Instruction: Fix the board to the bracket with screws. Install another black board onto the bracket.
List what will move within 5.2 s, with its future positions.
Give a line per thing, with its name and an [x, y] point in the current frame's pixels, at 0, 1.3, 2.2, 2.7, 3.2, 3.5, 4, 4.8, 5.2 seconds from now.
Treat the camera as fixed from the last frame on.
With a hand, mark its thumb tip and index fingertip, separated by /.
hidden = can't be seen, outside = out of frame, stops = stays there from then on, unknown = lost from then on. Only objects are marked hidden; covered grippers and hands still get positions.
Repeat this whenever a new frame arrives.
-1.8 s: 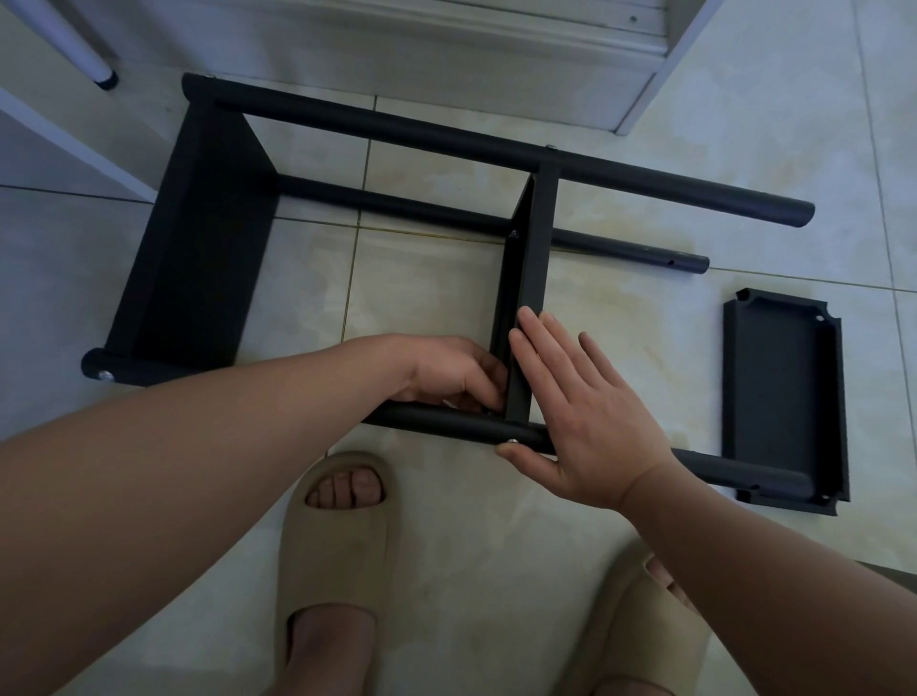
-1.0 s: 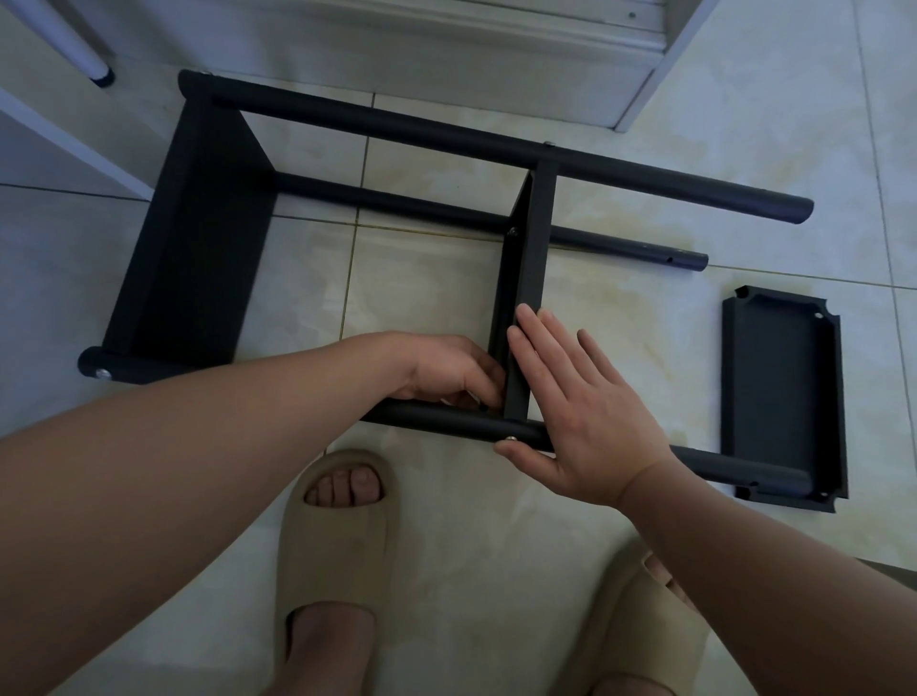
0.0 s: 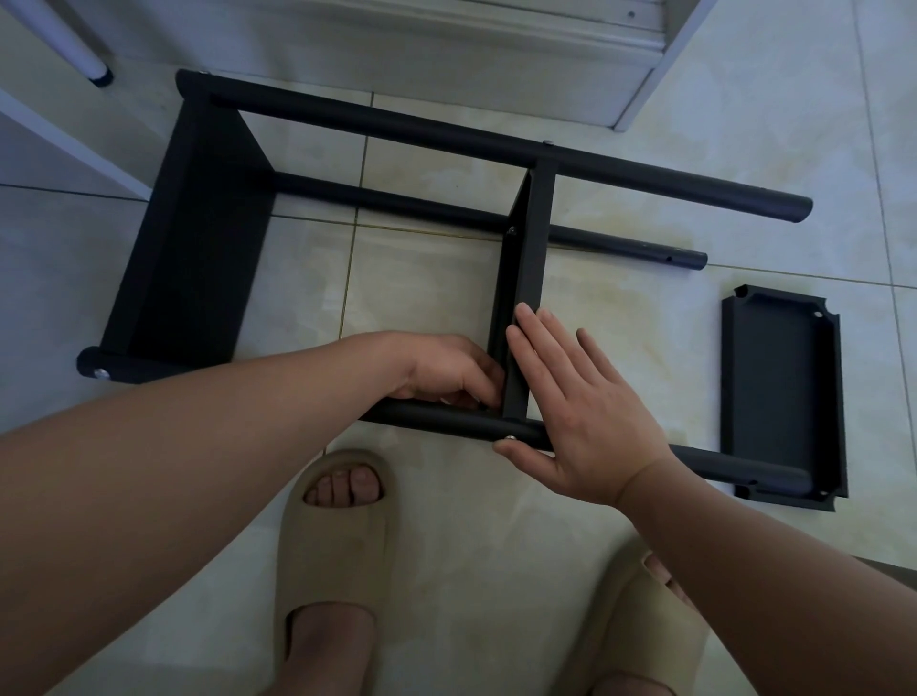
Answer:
black shelf rack frame: [519, 276] [518, 275] [520, 276] [520, 275] [519, 275] [513, 277] [480, 323] [527, 174] [573, 94]
left hand: [493, 409]/[509, 409] [490, 407]/[508, 404] [492, 407]/[507, 405] [497, 406]/[508, 410] [495, 408]/[510, 409] [459, 311]/[467, 307] [636, 183]/[652, 145] unknown
right hand: [496, 431]/[518, 328] [496, 431]/[518, 328] [496, 431]/[518, 328] [495, 429]/[520, 327] [496, 432]/[517, 330] [494, 440]/[512, 325] [634, 476]/[639, 455] outside unknown

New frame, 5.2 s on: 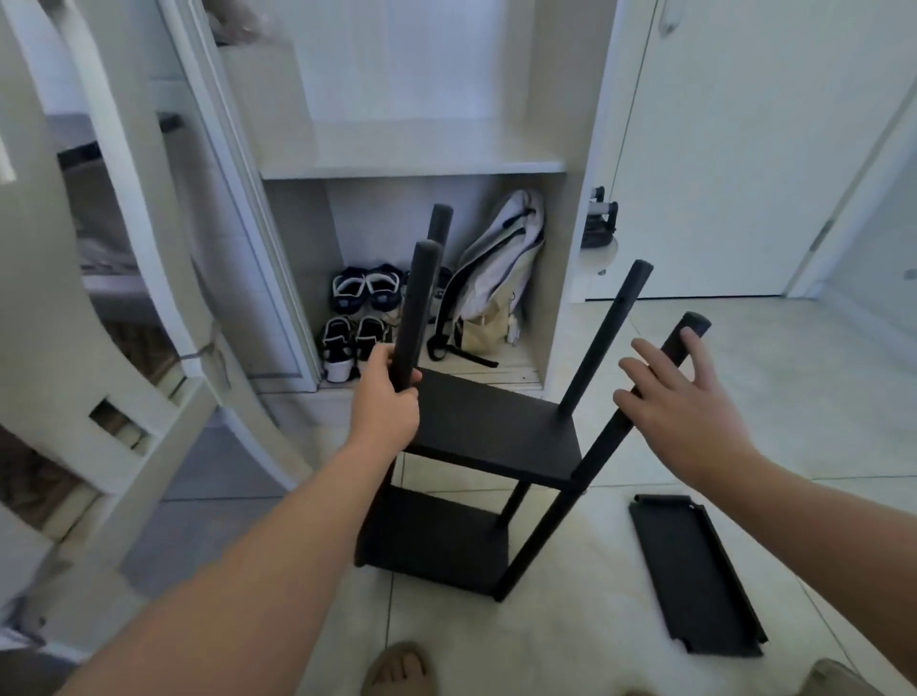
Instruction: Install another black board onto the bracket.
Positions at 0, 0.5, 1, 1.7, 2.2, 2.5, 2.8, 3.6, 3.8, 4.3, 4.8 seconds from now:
black shelf rack frame: [487, 428] [479, 450] [479, 451] [479, 434] [492, 428] stops
black board with notched corners: [695, 574] [695, 574] [695, 574] [695, 574] [695, 574] [695, 574] [695, 574] [728, 563] [755, 545] [850, 529] [689, 359]
left hand: [409, 389]/[414, 361] [391, 442]/[391, 422] [386, 445]/[375, 426] [418, 451]/[375, 439] [633, 560]/[589, 500] [720, 610]/[685, 549] [713, 609]/[677, 571] [681, 584]/[679, 570] [691, 556]/[689, 533] [836, 592]/[763, 510] [575, 438]/[558, 460]
right hand: [667, 411]/[654, 401] [612, 442]/[603, 424] [589, 445]/[611, 409] [569, 454]/[594, 412] [695, 567]/[715, 508] [802, 607]/[820, 559] [768, 563]/[779, 530] [761, 543]/[760, 532] [799, 539]/[799, 527] outside/[891, 521] [757, 285]/[726, 331]

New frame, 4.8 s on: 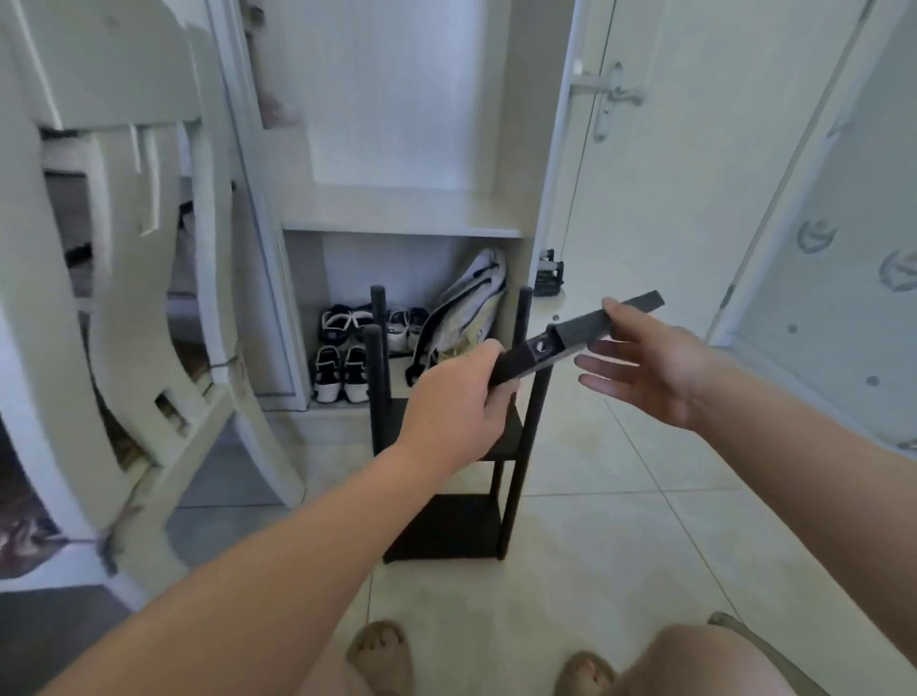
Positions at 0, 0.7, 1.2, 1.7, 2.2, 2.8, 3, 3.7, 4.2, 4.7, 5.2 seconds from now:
black board with notched corners: [566, 339] [444, 285] [462, 243] [461, 276] [462, 297] [469, 301] [470, 297] [462, 305] [463, 313] stops
left hand: [512, 378]/[502, 381] [349, 292]/[360, 291] [336, 294]/[394, 313] [443, 303]/[449, 317] [441, 316]/[442, 326] [447, 315]/[446, 328] [450, 313]/[450, 329] [445, 322]/[442, 332] [444, 331]/[440, 341] [442, 330]/[445, 342] [433, 332]/[438, 341]
right hand: [598, 305]/[591, 330] [516, 290]/[511, 296] [516, 263]/[513, 264] [506, 289]/[504, 288] [507, 312]/[499, 322] [512, 313]/[506, 324] [517, 313]/[509, 324] [507, 322]/[502, 329] [508, 328]/[503, 336] stops

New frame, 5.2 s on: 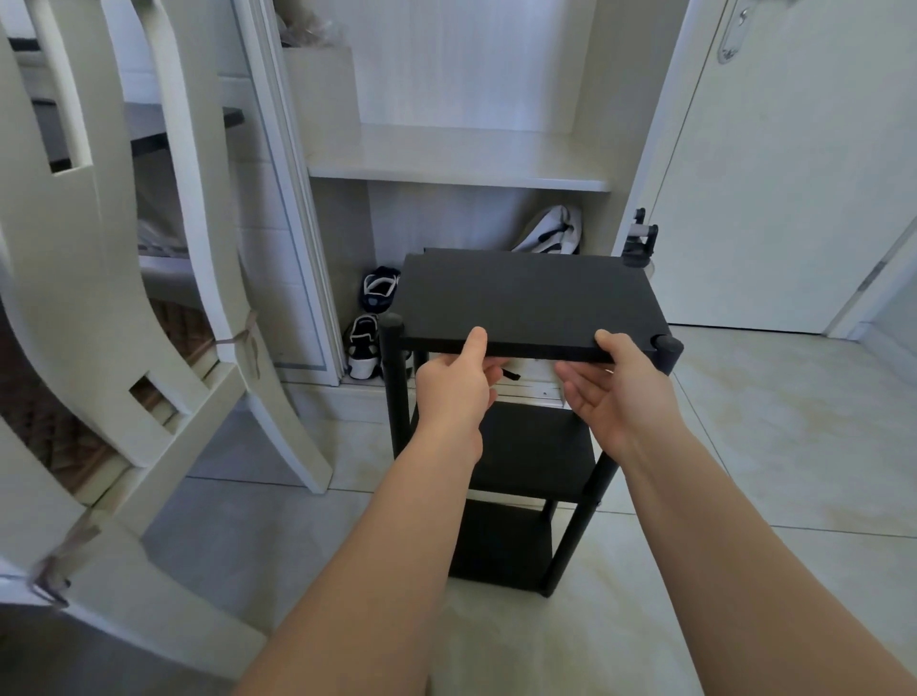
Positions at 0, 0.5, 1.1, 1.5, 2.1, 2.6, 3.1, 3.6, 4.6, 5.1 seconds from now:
black shelf rack frame: [516, 452] [525, 452] [524, 469] [512, 465] [505, 461] [503, 464] [505, 464] [504, 468] [498, 475] [518, 477]
black board with notched corners: [527, 301] [526, 301] [554, 310] [535, 303] [528, 309] [525, 311] [528, 315] [524, 319] [544, 326] [578, 337]
left hand: [477, 330]/[484, 342] [499, 333]/[500, 339] [538, 329]/[537, 344] [509, 342]/[517, 346] [478, 339]/[482, 352] [473, 340]/[475, 347] [473, 347]/[475, 352] [477, 351]/[476, 354] [464, 332]/[434, 346] [478, 348]/[480, 350]
right hand: [593, 335]/[581, 346] [654, 328]/[673, 309] [627, 354]/[616, 358] [568, 370]/[563, 389] [598, 335]/[597, 362] [594, 349]/[593, 358] [594, 350]/[586, 348] [597, 366]/[591, 361] [579, 382]/[561, 386] [566, 372]/[557, 385]

